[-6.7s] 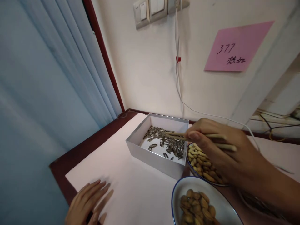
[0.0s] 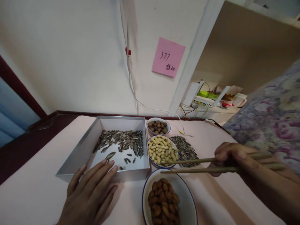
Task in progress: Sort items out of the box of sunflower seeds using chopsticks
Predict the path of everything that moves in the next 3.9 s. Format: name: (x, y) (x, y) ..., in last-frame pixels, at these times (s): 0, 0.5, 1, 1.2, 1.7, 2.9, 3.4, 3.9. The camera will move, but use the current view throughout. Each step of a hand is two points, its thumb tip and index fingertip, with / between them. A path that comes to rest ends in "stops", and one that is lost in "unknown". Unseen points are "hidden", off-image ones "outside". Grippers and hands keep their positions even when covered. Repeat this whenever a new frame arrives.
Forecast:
pair of wooden chopsticks: (220, 164) (214, 159) (212, 155) (211, 154) (208, 152) hidden (231, 164) (156, 143)
left hand: (110, 186)/(116, 169) (111, 183)/(117, 168) (109, 183)/(116, 168) (108, 183)/(116, 169) (108, 183)/(116, 170) (107, 184)/(115, 168) (109, 186)/(117, 171) (100, 189)/(114, 176)
right hand: (233, 153)/(219, 160) (229, 143)/(217, 151) (226, 138)/(217, 149) (224, 137)/(216, 149) (218, 135)/(209, 146) unknown

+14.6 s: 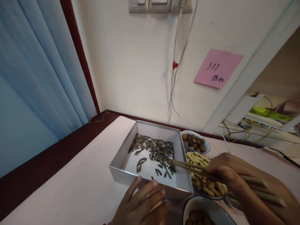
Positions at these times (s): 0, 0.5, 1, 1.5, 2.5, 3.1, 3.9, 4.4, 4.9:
pair of wooden chopsticks: (218, 176) (209, 174) (202, 172) (194, 170) (186, 170) (186, 167) (187, 167) (208, 167) (203, 167)
left hand: (162, 213)/(168, 206) (155, 206)/(168, 203) (155, 204)/(167, 203) (148, 196)/(157, 185) (149, 195)/(158, 185) (150, 196)/(158, 187) (148, 195)/(158, 186) (148, 195)/(158, 186) (150, 195)/(158, 184)

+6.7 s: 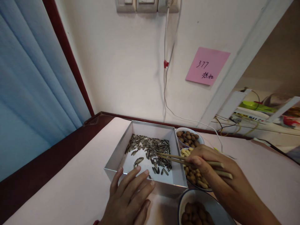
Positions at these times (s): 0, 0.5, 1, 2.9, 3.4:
pair of wooden chopsticks: (192, 162) (213, 164) (243, 167) hidden hidden

